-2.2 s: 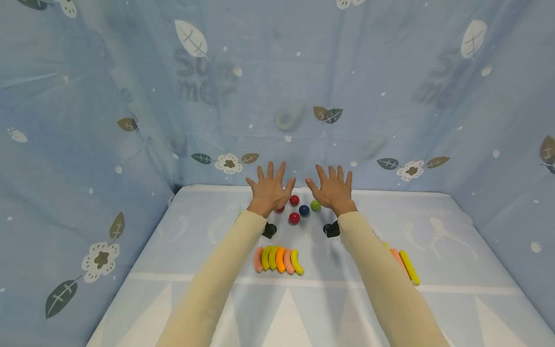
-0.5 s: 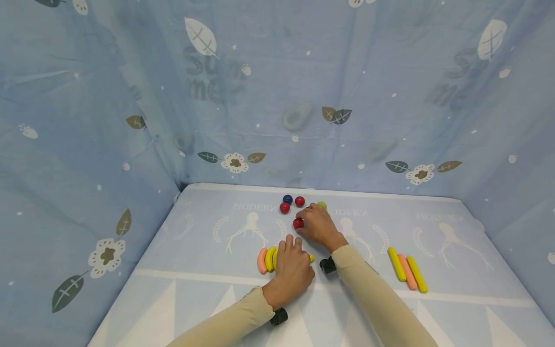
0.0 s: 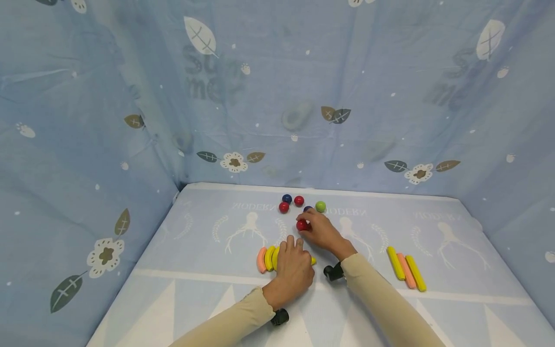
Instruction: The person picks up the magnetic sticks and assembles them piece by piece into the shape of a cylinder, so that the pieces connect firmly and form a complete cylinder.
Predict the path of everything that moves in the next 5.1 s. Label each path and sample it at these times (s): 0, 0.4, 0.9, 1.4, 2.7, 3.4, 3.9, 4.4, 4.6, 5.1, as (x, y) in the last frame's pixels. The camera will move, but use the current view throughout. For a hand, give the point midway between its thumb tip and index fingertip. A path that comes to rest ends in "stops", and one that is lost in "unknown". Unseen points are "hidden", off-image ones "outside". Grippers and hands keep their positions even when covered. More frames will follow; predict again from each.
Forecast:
red magnetic ball: (302, 226) (308, 231) (316, 236) (327, 270) (321, 286) (316, 287) (306, 286) (298, 289) stops
yellow curved magnetic stick: (313, 260) (314, 265) (312, 286) (308, 290) (305, 289) (302, 292) (293, 294) (287, 305) stops
left hand: (303, 265) (306, 270) (305, 293) (304, 296) (304, 293) (303, 294) (294, 297) (288, 301) stops
right hand: (296, 228) (304, 233) (312, 239) (322, 271) (316, 290) (312, 289) (305, 281) (292, 264) (292, 265) (297, 269)

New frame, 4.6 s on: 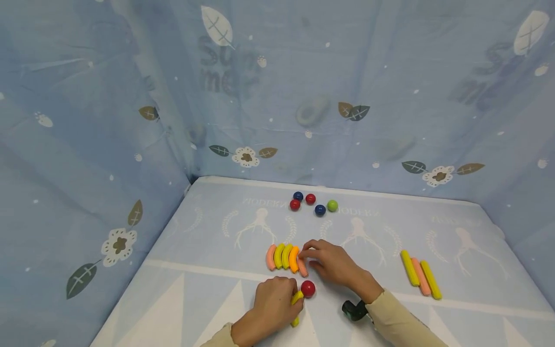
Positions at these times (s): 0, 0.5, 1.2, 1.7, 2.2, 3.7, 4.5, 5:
yellow curved magnetic stick: (296, 305) (295, 305) (294, 305) (294, 305) (294, 305) (287, 330) stops
pink curved magnetic stick: (302, 265) (308, 268) (318, 270) (326, 278) (322, 282) (305, 284) stops
blue magnetic ball: (320, 210) (320, 210) (320, 210) (320, 210) (320, 210) (320, 210) (315, 220) (316, 234)
right hand: (302, 264) (307, 268) (314, 273) (321, 281) (318, 284) (313, 244) (312, 222) (310, 238)

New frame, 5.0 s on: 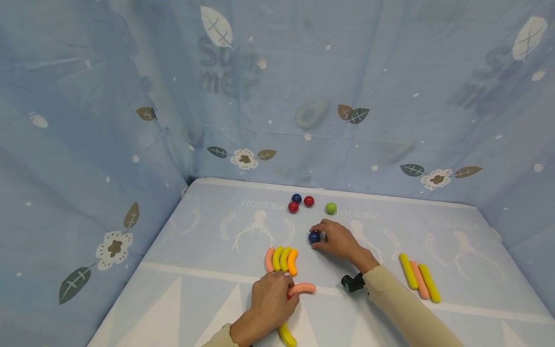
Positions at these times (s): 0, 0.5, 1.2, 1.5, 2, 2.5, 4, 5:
yellow curved magnetic stick: (285, 334) (286, 334) (289, 334) (293, 335) (295, 338) (293, 339) (293, 341) (299, 342)
pink curved magnetic stick: (302, 287) (301, 287) (300, 285) (299, 287) (299, 291) (295, 292) (291, 294) (291, 296)
blue magnetic ball: (315, 237) (319, 262) (321, 284) (319, 287) (315, 288) (310, 288) (305, 287) (305, 288)
orange curved magnetic stick: (291, 261) (291, 261) (291, 261) (291, 261) (291, 261) (291, 261) (317, 266) (324, 282)
right hand: (309, 241) (314, 265) (317, 288) (314, 290) (310, 292) (305, 282) (318, 269) (324, 287)

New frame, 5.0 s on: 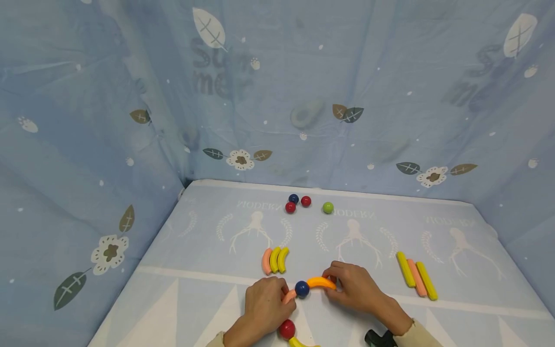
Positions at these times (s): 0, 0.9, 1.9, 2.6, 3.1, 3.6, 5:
red magnetic ball: (287, 330) (288, 340) (286, 344) (286, 344) hidden hidden hidden
yellow curved magnetic stick: (297, 343) hidden (321, 345) (320, 343) hidden hidden hidden
pink curved magnetic stick: (289, 297) (281, 331) (275, 336) (274, 337) stops
blue magnetic ball: (302, 288) (291, 294) hidden hidden hidden hidden hidden
orange curved magnetic stick: (322, 282) (309, 282) (294, 285) stops
green magnetic ball: (328, 207) (328, 207) (328, 207) (328, 207) (324, 216) (320, 240) (310, 287)
left hand: (286, 301) (291, 292) (288, 291) (285, 293) (284, 295) (284, 296) (292, 290)
right hand: (321, 287) (309, 285) (297, 278) (330, 209) (321, 217) (316, 242) (306, 289)

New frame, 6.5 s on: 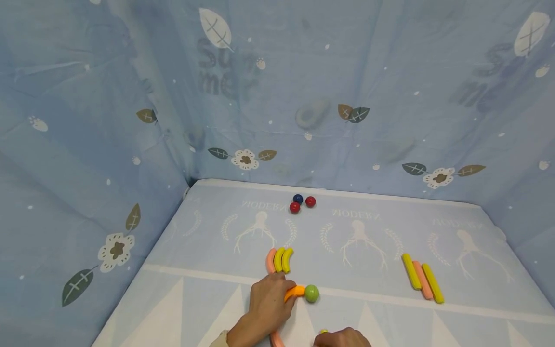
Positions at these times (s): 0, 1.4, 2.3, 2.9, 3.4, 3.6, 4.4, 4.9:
red magnetic ball: hidden (307, 345) (317, 338) (320, 333) (327, 332) (327, 332) (347, 309) (347, 309)
yellow curved magnetic stick: (323, 334) (319, 326) (326, 317) (328, 313) (331, 310) (331, 310) (346, 284) (347, 285)
pink curved magnetic stick: (276, 339) (282, 342) (294, 337) (297, 334) (303, 336) (304, 335) (325, 313) (324, 314)
orange curved magnetic stick: (295, 291) (295, 298) (300, 289) (299, 288) (300, 289) (300, 289) (317, 274) (320, 270)
green magnetic ball: (311, 293) (311, 302) (317, 293) (315, 289) (316, 288) (317, 288) (333, 270) (333, 270)
left hand: (294, 295) (295, 302) (300, 293) (299, 291) (299, 292) (299, 291) (313, 282) (319, 270)
right hand: outside (311, 323) (324, 314) (324, 307) (324, 304) (324, 304) (342, 284) (392, 266)

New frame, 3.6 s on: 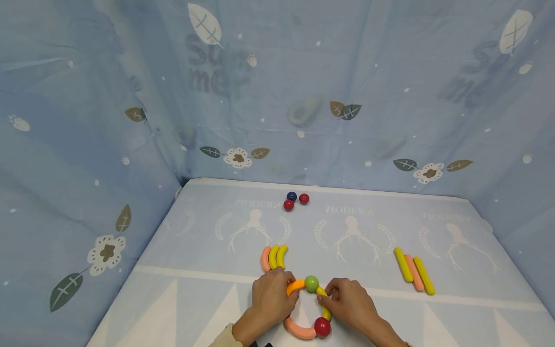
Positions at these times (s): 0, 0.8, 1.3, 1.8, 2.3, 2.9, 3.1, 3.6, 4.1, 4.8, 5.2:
red magnetic ball: (323, 328) (341, 304) stops
yellow curved magnetic stick: (326, 306) (340, 280) stops
pink curved magnetic stick: (299, 332) (320, 309) stops
orange curved magnetic stick: (295, 286) (311, 271) (314, 266) (310, 270) stops
green magnetic ball: (311, 284) (327, 266) (327, 266) (322, 267) stops
yellow straight magnetic stick: (403, 265) (403, 265) (403, 265) (403, 265) (400, 260) (397, 261) (389, 267) (351, 250) (330, 254) (324, 255) (324, 255)
left hand: (294, 288) (307, 278) (313, 267) (310, 270) (310, 272) (309, 273) (309, 272) (310, 272) (309, 272) (309, 272) (311, 259)
right hand: (319, 299) (336, 279) (384, 261) (401, 268) (402, 267) (400, 274) (396, 277) (352, 260) (327, 262) (320, 264) (321, 265)

